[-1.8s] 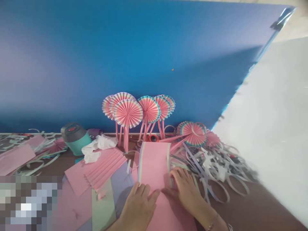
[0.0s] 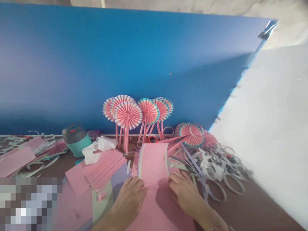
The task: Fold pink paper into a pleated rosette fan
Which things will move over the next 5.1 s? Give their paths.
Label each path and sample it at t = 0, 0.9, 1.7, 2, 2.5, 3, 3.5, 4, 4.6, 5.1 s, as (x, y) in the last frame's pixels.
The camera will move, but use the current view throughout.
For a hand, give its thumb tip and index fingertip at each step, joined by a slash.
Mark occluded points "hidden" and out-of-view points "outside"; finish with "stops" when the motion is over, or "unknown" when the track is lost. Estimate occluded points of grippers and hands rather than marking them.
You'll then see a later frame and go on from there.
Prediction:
pink paper sheet with pastel striped edges: (154, 166) (153, 165) (154, 157) (144, 168) (146, 164) (147, 164) (149, 165) (149, 168) stops
left hand: (142, 192)/(145, 195) (138, 189)/(141, 193) (135, 178)/(134, 184) (147, 191)/(147, 192) (132, 187)/(138, 189) (142, 192)/(146, 195) (140, 195)/(146, 198) (139, 195)/(141, 203) (134, 186)/(134, 194) (134, 187)/(134, 192)
right hand: (172, 188)/(170, 191) (169, 188)/(167, 190) (173, 179)/(169, 179) (161, 202)/(149, 193) (171, 199)/(167, 197) (166, 194)/(160, 189) (160, 197)/(154, 193) (166, 194)/(160, 194) (167, 186)/(171, 191) (167, 184)/(171, 189)

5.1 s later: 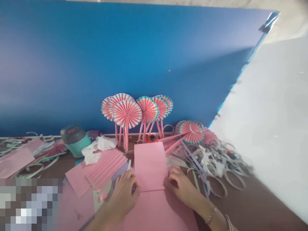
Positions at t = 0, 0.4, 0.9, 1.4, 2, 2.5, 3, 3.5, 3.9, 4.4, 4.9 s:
pink paper sheet with pastel striped edges: (151, 167) (151, 166) (150, 166) (150, 166) (151, 166) (150, 162) (144, 158) (151, 171) (153, 172) (149, 162) (148, 166)
left hand: (135, 185)/(135, 191) (135, 186)/(135, 191) (134, 187)/(136, 190) (140, 191)/(150, 191) (127, 185)/(130, 192) (138, 183)/(138, 194) (133, 184)/(139, 182) (147, 194)/(154, 182) (142, 189)/(149, 184) (136, 188)/(146, 185) (136, 184)/(140, 188)
right hand: (168, 182)/(172, 187) (167, 182)/(172, 187) (168, 183)/(172, 187) (167, 195)/(157, 192) (174, 192)/(172, 193) (169, 183)/(167, 188) (166, 198)/(159, 193) (156, 215)/(155, 200) (169, 192)/(161, 188) (170, 184)/(163, 184) (169, 184)/(167, 188)

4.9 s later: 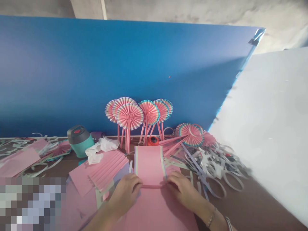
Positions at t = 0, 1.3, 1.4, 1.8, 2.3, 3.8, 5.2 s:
left hand: (138, 184)/(141, 188) (135, 180)/(137, 184) (135, 180)/(137, 183) (135, 180)/(136, 184) (140, 186)/(154, 181) unknown
right hand: (169, 183)/(168, 188) (169, 179)/(166, 183) (169, 179)/(166, 183) (168, 179)/(167, 183) (165, 188)/(157, 184) (166, 192)/(158, 186) (169, 189)/(164, 189)

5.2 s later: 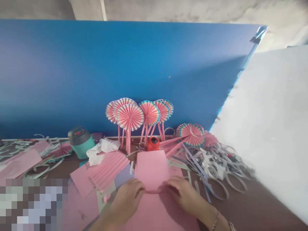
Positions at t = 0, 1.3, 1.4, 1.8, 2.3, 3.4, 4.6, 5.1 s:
pink paper sheet with pastel striped edges: (152, 171) (152, 171) (152, 170) (152, 171) (152, 170) (140, 160) (152, 173) (152, 172)
left hand: (139, 191)/(143, 195) (137, 187)/(141, 191) (138, 187)/(141, 191) (137, 187)/(142, 191) (139, 194)/(150, 192) (131, 185)/(139, 170) (142, 188)/(144, 194) (138, 184)/(142, 187)
right hand: (170, 191)/(165, 190) (170, 184)/(168, 185) (170, 184)/(168, 185) (170, 184)/(167, 185) (168, 193)/(162, 193) (168, 203)/(158, 197) (171, 189)/(167, 192) (171, 185)/(169, 187)

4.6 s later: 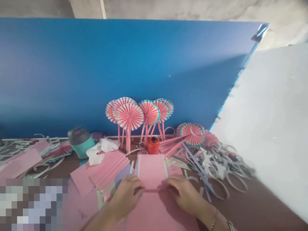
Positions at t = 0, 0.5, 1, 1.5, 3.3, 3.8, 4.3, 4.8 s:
pink paper sheet with pastel striped edges: (152, 173) (152, 172) (152, 172) (152, 172) (143, 168) (150, 172) (152, 173) (152, 172)
left hand: (142, 188)/(145, 193) (138, 184)/(142, 187) (138, 183)/(142, 187) (136, 184)/(142, 185) (135, 187)/(141, 177) (146, 190)/(150, 192) (141, 186)/(145, 190) (138, 181)/(142, 184)
right hand: (171, 189)/(167, 191) (171, 184)/(170, 186) (170, 184)/(169, 186) (171, 184)/(169, 186) (170, 198)/(160, 193) (166, 194)/(161, 192) (168, 189)/(162, 188) (168, 182)/(166, 184)

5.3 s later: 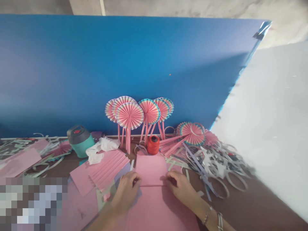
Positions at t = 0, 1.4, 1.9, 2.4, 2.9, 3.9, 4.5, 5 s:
left hand: (137, 181)/(139, 185) (128, 181)/(135, 184) (146, 180)/(147, 191) (136, 181)/(143, 175) (142, 189)/(149, 191) (140, 183)/(142, 187) (140, 183)/(142, 189) (138, 187)/(145, 191)
right hand: (168, 180)/(169, 184) (172, 187)/(162, 184) (165, 192)/(158, 190) (171, 196)/(167, 189) (168, 194)/(157, 190) (169, 184)/(165, 187) (168, 185)/(166, 189) (172, 194)/(161, 191)

